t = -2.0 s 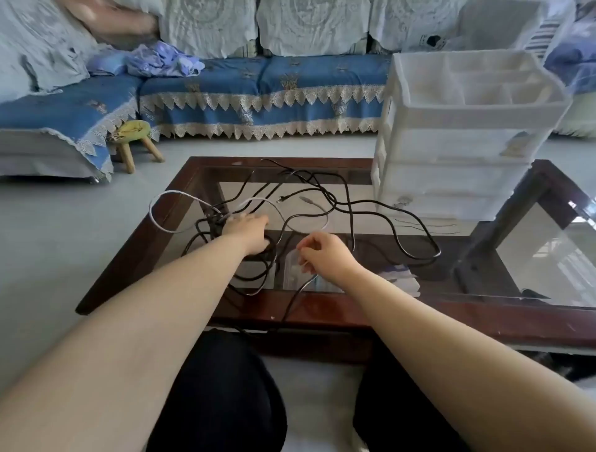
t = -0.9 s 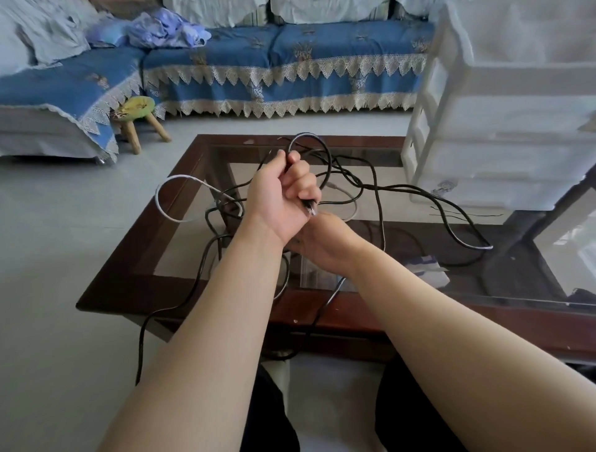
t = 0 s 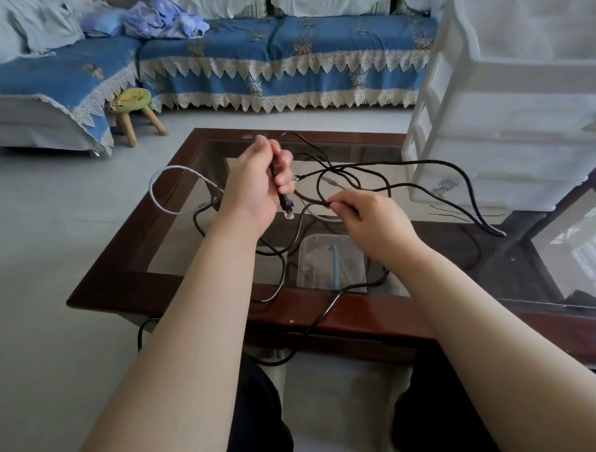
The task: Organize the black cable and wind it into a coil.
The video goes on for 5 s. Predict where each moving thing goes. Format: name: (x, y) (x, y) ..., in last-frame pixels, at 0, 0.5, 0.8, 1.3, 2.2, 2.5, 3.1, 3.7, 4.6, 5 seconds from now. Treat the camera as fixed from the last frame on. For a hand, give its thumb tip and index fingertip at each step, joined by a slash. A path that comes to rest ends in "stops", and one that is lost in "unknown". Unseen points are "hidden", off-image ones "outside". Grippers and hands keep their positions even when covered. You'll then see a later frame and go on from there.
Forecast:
black cable: (317, 191) (327, 212) (325, 203) (339, 203) (301, 189) (290, 186) (295, 233) (341, 260) (351, 219) (328, 205)
left hand: (264, 140)/(281, 153) (310, 183)/(314, 211) (317, 177)/(315, 208) (297, 159)/(304, 201) (242, 151)/(246, 169) (233, 149)/(248, 165) (303, 174)/(310, 207) (345, 201)/(332, 235) (325, 172)/(318, 214) (289, 157)/(286, 195)
right hand: (335, 201)/(327, 198) (301, 220)/(325, 228) (318, 198)/(330, 189) (361, 180)/(350, 209) (356, 196)/(347, 194) (344, 213)/(336, 197) (308, 247)/(308, 245) (325, 232)/(343, 220) (376, 178)/(353, 207) (376, 176)/(362, 213)

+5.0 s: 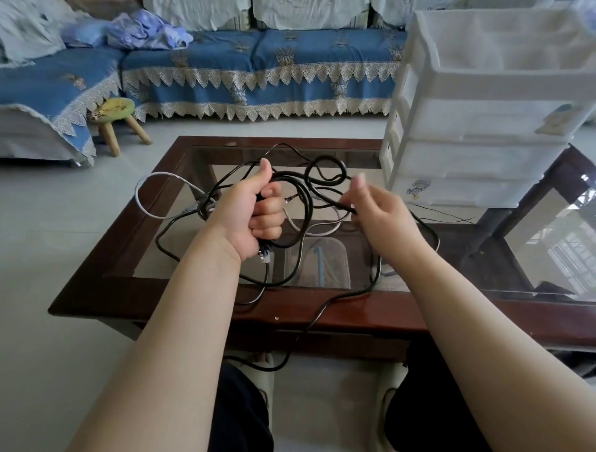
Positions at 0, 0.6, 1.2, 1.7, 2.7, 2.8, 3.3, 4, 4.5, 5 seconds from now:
black cable: (305, 203) (291, 189) (262, 200) (275, 234) (334, 258) (336, 254) (339, 255) (324, 229) (289, 213) (285, 219)
left hand: (269, 159)/(266, 194) (235, 147)/(241, 190) (228, 159)/(234, 185) (274, 168)/(278, 204) (329, 206)/(314, 236) (329, 197)/(315, 231) (321, 193)/(314, 227) (301, 179)/(292, 207) (244, 161)/(239, 197) (250, 170)/(255, 210)
right hand: (349, 175)/(338, 210) (367, 184)/(368, 163) (313, 229)/(301, 223) (292, 236)/(293, 236) (317, 205)/(335, 217) (320, 195)/(337, 209) (326, 179)/(344, 209) (327, 190)/(341, 228) (369, 193)/(368, 191) (310, 256)/(330, 265)

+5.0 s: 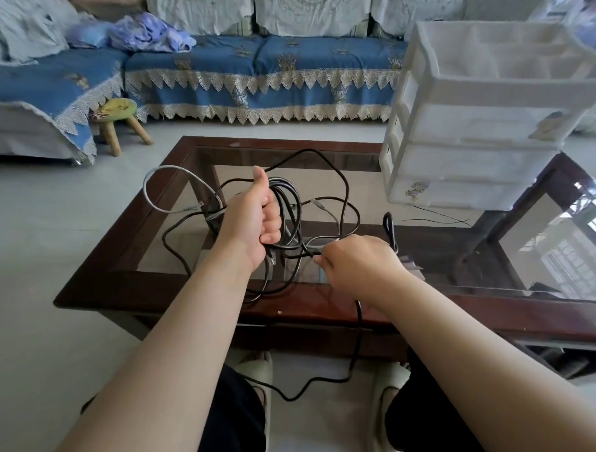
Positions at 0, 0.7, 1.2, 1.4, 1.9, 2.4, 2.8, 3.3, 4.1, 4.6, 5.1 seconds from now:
black cable: (291, 214) (303, 204) (317, 210) (315, 211) (287, 264) (325, 273) (316, 242) (318, 249) (323, 251) (331, 246) (331, 229)
left hand: (259, 167)/(263, 204) (289, 164)/(292, 206) (311, 175)/(313, 204) (307, 173)/(309, 203) (323, 205)/(309, 242) (325, 207)/(310, 248) (320, 194)/(305, 222) (316, 197)/(295, 230) (321, 185)/(322, 233) (321, 185)/(315, 226) (309, 180)/(303, 202)
right hand: (314, 250)/(333, 261) (324, 249)/(321, 247) (302, 267)/(301, 268) (307, 282)/(289, 250) (297, 247)/(310, 238) (303, 235)/(348, 230) (312, 221)/(336, 174) (349, 194)/(348, 182) (328, 202)/(323, 185) (345, 180)/(319, 203) (355, 202)/(349, 206)

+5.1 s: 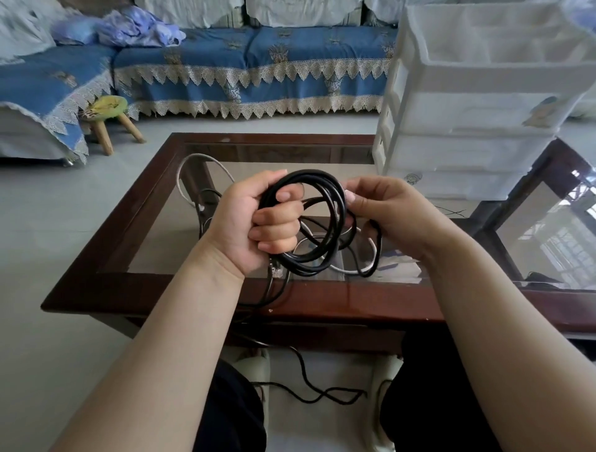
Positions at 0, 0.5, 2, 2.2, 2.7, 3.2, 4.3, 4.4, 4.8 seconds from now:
black cable: (317, 226) (306, 231) (285, 264) (283, 262) (226, 239) (261, 255) (316, 288) (320, 288) (316, 260)
left hand: (291, 175)/(283, 198) (278, 183)/(265, 208) (227, 222)/(222, 257) (218, 226)/(212, 263) (169, 227)/(179, 244) (218, 173)/(246, 209) (319, 237)/(309, 272) (307, 224)/(303, 266) (271, 196)/(275, 242)
right hand: (342, 196)/(335, 201) (374, 209)/(364, 212) (394, 247)/(381, 217) (395, 233)/(399, 259) (346, 283)/(348, 276) (312, 263)/(314, 260) (328, 231)/(307, 213) (328, 235)/(308, 214) (347, 228)/(332, 228)

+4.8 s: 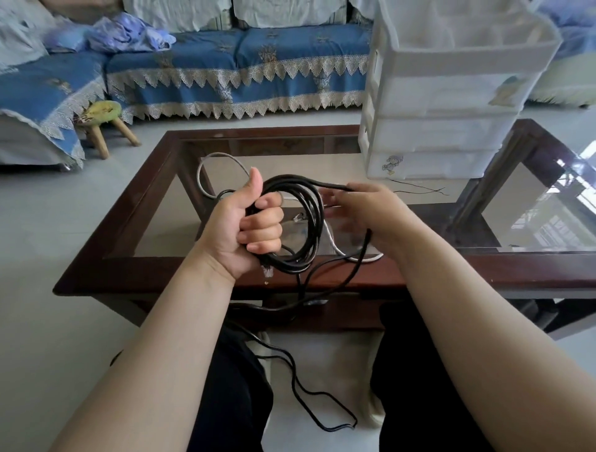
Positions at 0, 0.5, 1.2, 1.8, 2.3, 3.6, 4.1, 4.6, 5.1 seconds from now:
black cable: (303, 226) (300, 235) (305, 229) (220, 175) (206, 193) (299, 231) (306, 237) (316, 240) (324, 234)
left hand: (260, 168)/(264, 205) (277, 177)/(275, 216) (270, 175)/(271, 211) (183, 173)/(176, 180) (164, 196)/(171, 195) (302, 196)/(286, 230) (293, 187)/(277, 221) (306, 197)/(297, 222) (303, 183)/(300, 228)
right hand: (331, 199)/(317, 200) (296, 214)/(307, 221) (339, 167)/(331, 186) (297, 218)/(289, 225) (303, 227)/(301, 223) (346, 262)/(310, 241) (330, 186)/(329, 216) (300, 207)/(307, 231) (315, 214)/(309, 209)

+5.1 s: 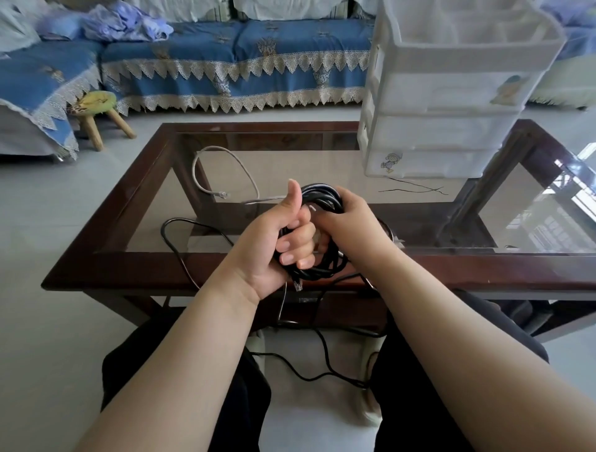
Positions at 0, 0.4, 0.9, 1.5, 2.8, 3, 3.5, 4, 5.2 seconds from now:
black cable: (319, 233) (315, 230) (319, 226) (236, 191) (295, 212) (293, 215) (286, 222) (318, 274) (335, 250)
left hand: (297, 180)/(294, 226) (287, 177)/(296, 227) (284, 165)/(287, 218) (175, 162)/(196, 190) (328, 223)/(293, 231) (328, 231)/(291, 239) (284, 174)/(273, 224) (326, 229)/(305, 248) (299, 187)/(316, 227)
right hand: (310, 212)/(304, 207) (304, 201)/(306, 210) (307, 195)/(315, 208) (305, 253)/(294, 223) (300, 282)/(292, 281) (309, 275)/(304, 286) (299, 238)/(284, 218) (312, 194)/(337, 189) (338, 173)/(343, 206)

